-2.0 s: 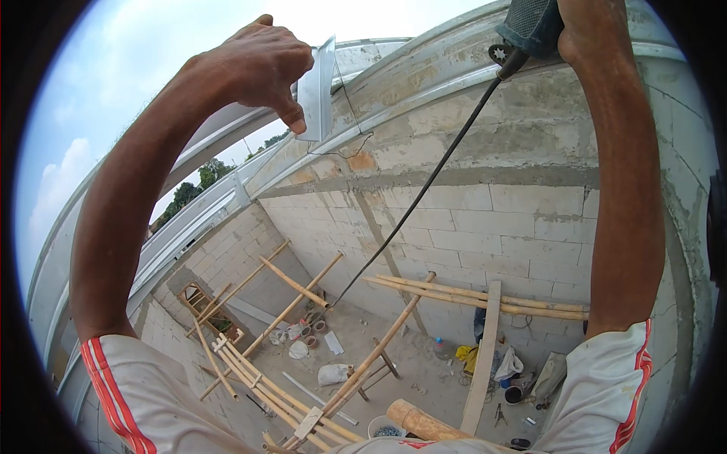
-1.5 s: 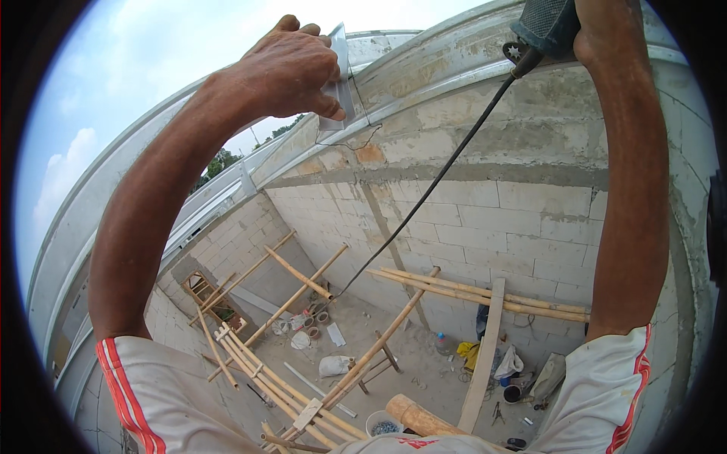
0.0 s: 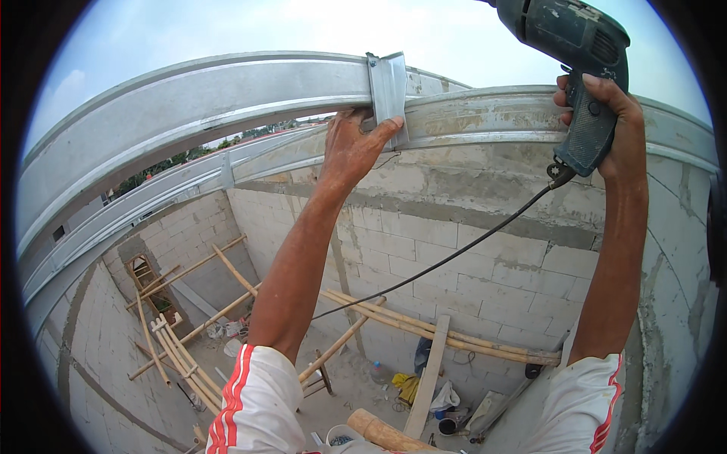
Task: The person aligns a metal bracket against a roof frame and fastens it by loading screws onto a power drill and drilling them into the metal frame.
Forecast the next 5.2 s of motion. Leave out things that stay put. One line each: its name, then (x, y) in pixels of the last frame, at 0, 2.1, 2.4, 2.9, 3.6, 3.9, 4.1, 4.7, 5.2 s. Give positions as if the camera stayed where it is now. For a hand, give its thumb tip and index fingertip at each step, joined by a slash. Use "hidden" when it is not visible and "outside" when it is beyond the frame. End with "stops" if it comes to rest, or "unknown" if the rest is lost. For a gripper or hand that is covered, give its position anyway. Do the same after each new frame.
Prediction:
dark teal corded power drill: (574, 41) (507, 66) (506, 68) (503, 66) (506, 67) (554, 80) (590, 117) (615, 222) (576, 300)
short galvanized metal bracket: (390, 100) (400, 103) (399, 101) (400, 102) (397, 99) (395, 98) (393, 97) (398, 119) (398, 119)
left hand: (400, 122)/(379, 120) (411, 130)/(373, 106) (410, 131)/(370, 105) (410, 131)/(373, 108) (406, 129)/(369, 108) (408, 127)/(371, 107) (409, 131)/(370, 109) (389, 436)/(399, 429) (351, 440)/(353, 440)
right hand: (587, 80)/(570, 74) (547, 86)/(527, 92) (544, 94)/(524, 95) (545, 100)/(525, 101) (540, 105)/(516, 101) (585, 135)/(560, 120) (611, 188)/(587, 157) (600, 301)/(594, 252) (569, 343)/(563, 281)

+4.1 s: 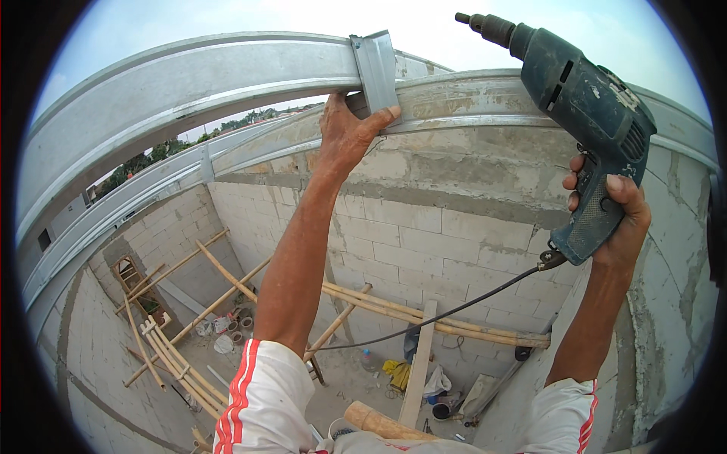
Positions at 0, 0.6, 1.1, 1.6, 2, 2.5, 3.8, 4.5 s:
dark teal corded power drill: (591, 104) (613, 212) (574, 291) (545, 255) (527, 270) (515, 266) (517, 259) (512, 264)
short galvanized metal bracket: (378, 79) (385, 99) stops
left hand: (396, 115)/(353, 93) (387, 433)/(397, 425) (348, 436)/(350, 435) (344, 448)/(346, 447) (359, 443)/(358, 442) (357, 447)/(353, 445) (347, 449)/(344, 448) outside
right hand: (612, 178)/(586, 145) (599, 293)/(591, 242) (568, 335)/(559, 271) (524, 328)/(520, 280) (507, 331)/(511, 289) (497, 325)/(510, 283) (500, 327)/(515, 280) (491, 327)/(506, 281)

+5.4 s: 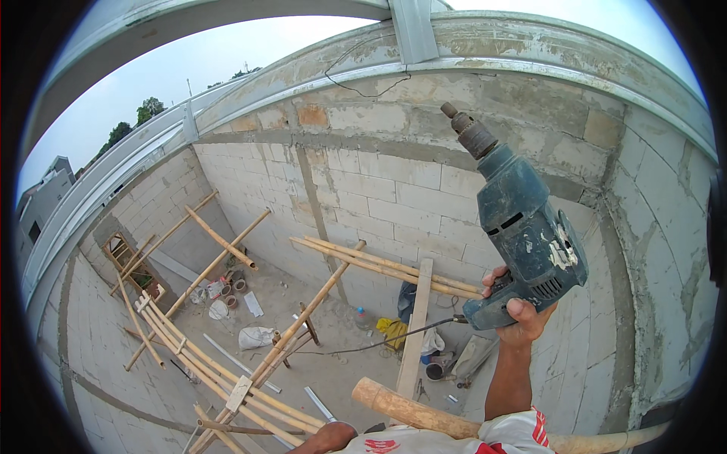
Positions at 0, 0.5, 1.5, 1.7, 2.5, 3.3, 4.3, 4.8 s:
dark teal corded power drill: (528, 229) (519, 227) (499, 227) (494, 230) (489, 228) (494, 229) (476, 249) (475, 253)
left hand: (355, 442)/(351, 440) (351, 444)/(350, 439) (350, 445)/(347, 442) (351, 447)/(348, 444) (354, 452)/(354, 447) (297, 381)/(299, 375) (334, 162)/(341, 157) (332, 162)/(339, 158)
right hand: (514, 302)/(527, 250) (507, 297)/(519, 248) (491, 298)/(499, 250) (487, 301)/(495, 254) (483, 297)/(491, 253) (487, 299)/(493, 253) (488, 318)/(479, 266) (486, 322)/(482, 268)

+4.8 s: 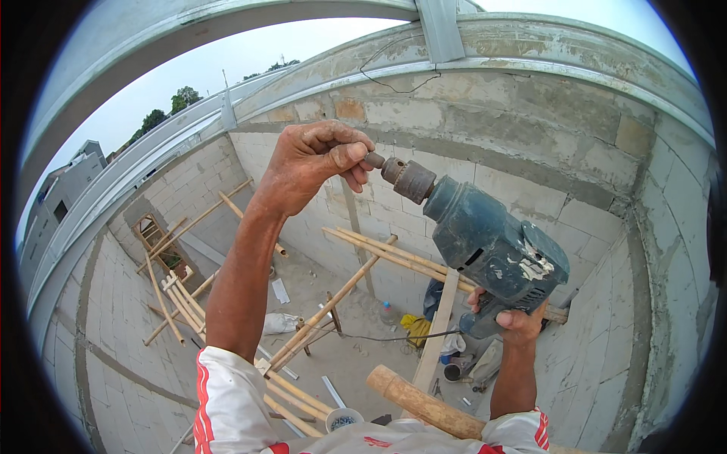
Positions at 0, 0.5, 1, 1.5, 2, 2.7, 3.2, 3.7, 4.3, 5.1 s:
dark teal corded power drill: (496, 247) (499, 240) (535, 212) (618, 112) (611, 74) (595, 43) (594, 26) stops
small silver screw: (365, 155) (371, 149) (408, 90) (474, 1) outside outside stops
left hand: (363, 151)/(370, 147) (366, 144)/(374, 140) (373, 98)/(374, 69) (198, 21)/(216, 11) (211, 23)/(212, 29) (201, 27)/(214, 27) (195, 15)/(219, 6) (188, 23)/outside (188, 24)/outside (177, 27)/outside
right hand: (501, 317)/(503, 264) (506, 314)/(494, 267) (550, 297)/(523, 253) (652, 190)/(621, 157) (652, 133)/(619, 115) (639, 87)/(607, 84) (646, 63)/(612, 61) (643, 60)/(615, 64) (642, 62)/(616, 68) (644, 68)/(615, 64)

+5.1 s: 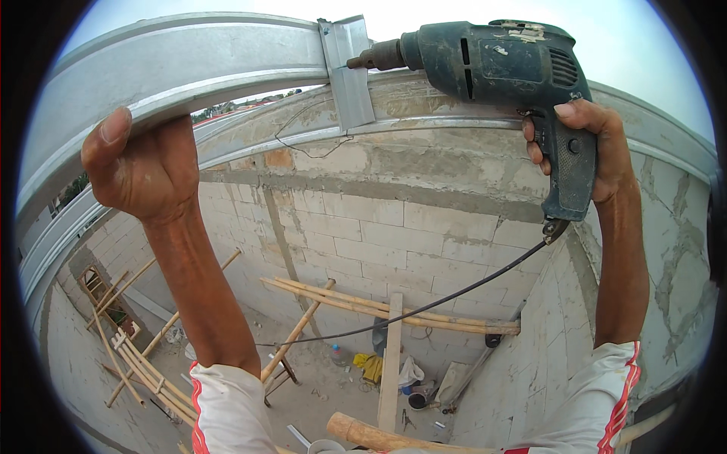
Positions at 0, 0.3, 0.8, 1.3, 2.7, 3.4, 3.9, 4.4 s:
left hand: (106, 122)/(134, 73) (102, 127)/(128, 69) (106, 128)/(133, 82) (107, 126)/(133, 77) (106, 120)/(129, 90) stops

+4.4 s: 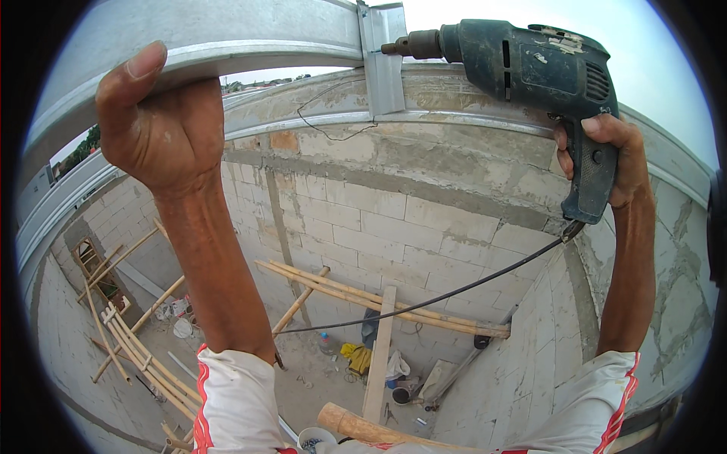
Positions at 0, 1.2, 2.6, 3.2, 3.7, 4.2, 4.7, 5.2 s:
left hand: (125, 65)/(151, 44) (127, 77)/(154, 47) (119, 84)/(147, 45) (121, 86)/(147, 53) (119, 85)/(146, 50) (120, 80)/(144, 46) (124, 78)/(148, 44) (140, 72)/(161, 44)
right hand: (588, 120)/(558, 117) (591, 116)/(560, 109) (593, 110)/(563, 104) (595, 109)/(563, 101) (599, 106)/(568, 104) (596, 101)/(568, 99) (595, 102)/(565, 98) (591, 105)/(562, 99)

